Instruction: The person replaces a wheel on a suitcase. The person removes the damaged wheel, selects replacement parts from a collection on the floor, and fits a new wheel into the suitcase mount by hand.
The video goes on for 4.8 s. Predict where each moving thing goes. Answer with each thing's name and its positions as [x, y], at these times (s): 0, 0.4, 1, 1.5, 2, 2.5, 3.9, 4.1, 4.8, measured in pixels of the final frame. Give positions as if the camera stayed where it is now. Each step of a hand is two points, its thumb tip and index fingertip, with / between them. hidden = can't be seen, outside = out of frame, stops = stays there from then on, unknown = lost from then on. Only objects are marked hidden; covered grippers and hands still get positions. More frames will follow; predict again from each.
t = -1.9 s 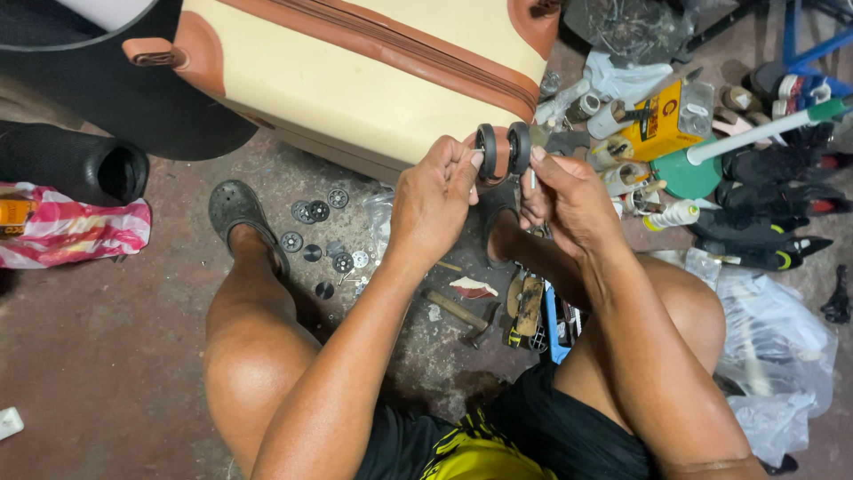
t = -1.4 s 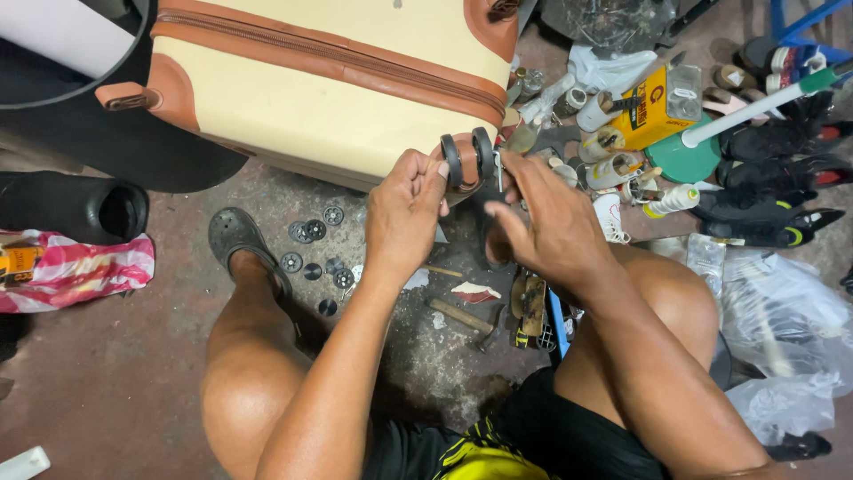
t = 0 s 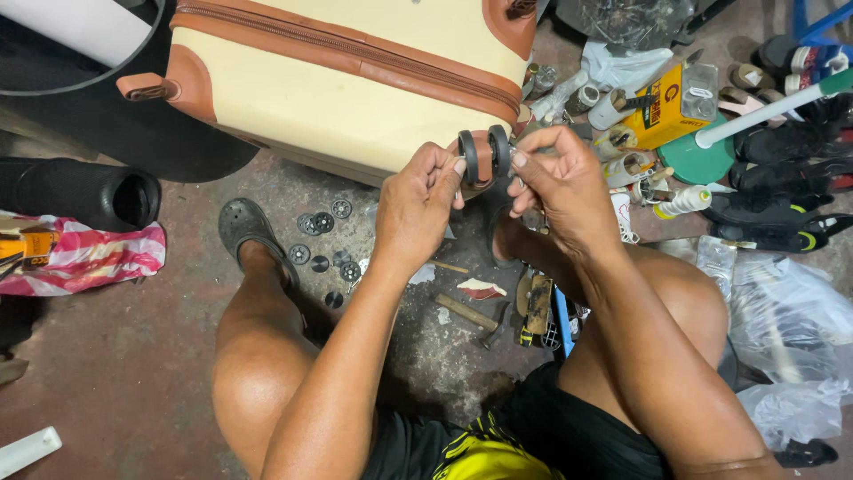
silver hex key: [513, 157] [514, 168] [515, 168] [515, 168] [514, 182] [513, 169] [515, 182] [514, 183] [506, 158]
left hand: [460, 164]/[452, 179] [458, 162]/[451, 182] [459, 166]/[451, 180] [459, 165]/[452, 182] [458, 162]/[451, 175] [455, 161]/[448, 183] [454, 167]/[449, 166] [452, 166]/[446, 164] [446, 162]/[454, 149]
right hand: [517, 161]/[519, 161] [511, 193]/[520, 151] [506, 134]/[506, 157] [519, 169]/[516, 152] [516, 160]/[516, 186] [519, 181]/[513, 169] [513, 155]/[516, 192] [509, 161]/[510, 197] [509, 168]/[496, 149]

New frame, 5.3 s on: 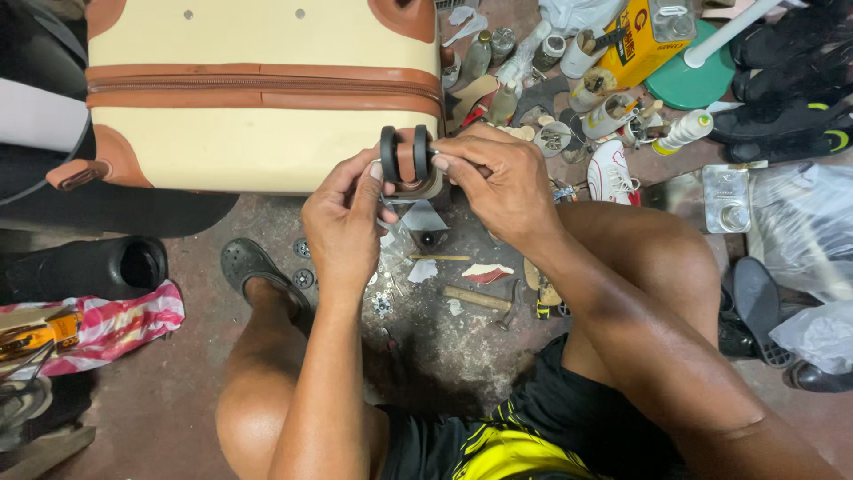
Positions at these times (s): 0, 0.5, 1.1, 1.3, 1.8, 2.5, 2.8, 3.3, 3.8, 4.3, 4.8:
black double caster wheel: [405, 153] [407, 154] [403, 161] [408, 161] [411, 154] [409, 151] [408, 151] [416, 149] [419, 140] stops
small silver hex key: [392, 200] [381, 180] [368, 156] [370, 158] [382, 162] [399, 197] [397, 199] [391, 180] [386, 160] stops
silver hex key: [435, 152] [438, 152] [454, 146] [442, 146] [441, 151] [438, 151] hidden hidden hidden hidden hidden
left hand: [377, 167]/[383, 148] [380, 164]/[384, 151] [359, 161]/[370, 154] [362, 164]/[373, 158] [377, 166]/[385, 156] [381, 162]/[386, 151] [384, 159]/[388, 150] [381, 165]/[386, 159] [383, 169]/[389, 168] [386, 160]/[398, 165] [388, 152]/[402, 162]
right hand: [444, 161]/[434, 145] [444, 161]/[440, 153] [459, 152]/[448, 147] [450, 146]/[441, 146] [451, 153]/[446, 148] [442, 157]/[440, 163] [444, 153]/[443, 152] [447, 147]/[445, 145] [446, 133]/[444, 133] stops

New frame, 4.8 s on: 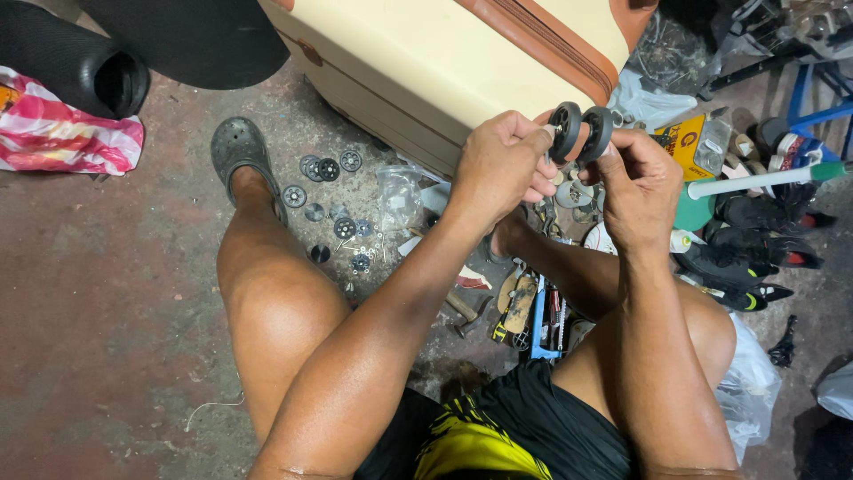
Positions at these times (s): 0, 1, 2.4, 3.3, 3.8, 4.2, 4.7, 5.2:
black double caster wheel: [580, 133] [583, 131] [587, 129] [582, 137] [581, 145] [582, 149] [576, 153] [568, 165]
small silver hex key: [553, 129] [549, 128] [556, 126] [561, 132] [556, 137] [552, 140] [550, 148] [548, 156]
left hand: [549, 130]/[547, 146] [545, 135]/[540, 133] [552, 130]/[547, 126] [558, 136]/[548, 136] [557, 139]/[545, 143] [554, 139]/[535, 152] [566, 143]/[556, 145] [547, 171]/[529, 174]
right hand: [598, 142]/[592, 141] [600, 139]/[594, 139] [600, 139]/[595, 141] [609, 162]/[607, 142] [607, 160]/[613, 145] [624, 133]/[624, 157] [613, 112]/[598, 161] [609, 129]/[589, 171]

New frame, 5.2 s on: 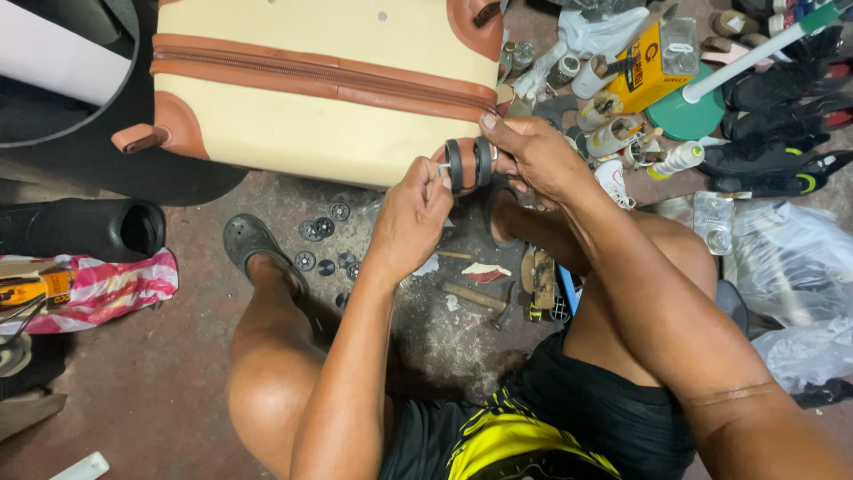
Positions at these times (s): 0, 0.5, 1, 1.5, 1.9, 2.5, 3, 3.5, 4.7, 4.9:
black double caster wheel: [468, 163] [471, 168] [468, 163] [472, 151] [445, 151] [462, 150] [471, 159] [450, 181] [460, 181] [460, 180]
small silver hex key: [443, 167] [444, 178] [447, 168] [446, 148] [404, 146] [397, 147] [396, 147] [395, 144] hidden hidden
silver hex key: [494, 153] hidden hidden hidden hidden hidden hidden [475, 154] hidden hidden
left hand: [445, 182]/[435, 188] [451, 189]/[449, 191] [452, 164]/[456, 170] [438, 160]/[436, 163] [405, 159]/[419, 176] [396, 156]/[416, 174] [399, 156]/[417, 174] [395, 154]/[414, 161] [382, 174]/[397, 185] [404, 175]/[405, 178]
right hand: [488, 116]/[492, 159] [480, 127]/[490, 160] [482, 117]/[498, 149] [491, 123]/[490, 154] [509, 136]/[482, 113] [498, 148]/[470, 115] [526, 161]/[513, 86] [497, 181]/[476, 132] [468, 212]/[464, 150] [475, 211]/[464, 146]

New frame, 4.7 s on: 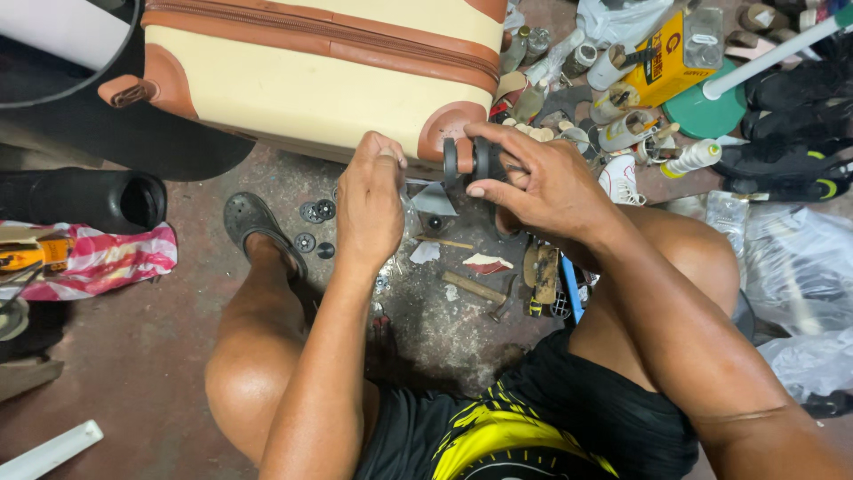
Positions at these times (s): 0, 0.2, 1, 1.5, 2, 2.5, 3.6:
left hand: [386, 149]/[401, 162] [408, 150]/[410, 154] [436, 155]/[438, 154] [428, 158]/[429, 153] [426, 160]/[424, 153] [427, 155]/[420, 149] [430, 151]/[418, 146]
right hand: [474, 192]/[472, 126] [481, 192]/[472, 122] [488, 178]/[476, 109] [487, 182]/[473, 113] [482, 180]/[471, 110] [478, 175]/[467, 105] [476, 198]/[472, 215]

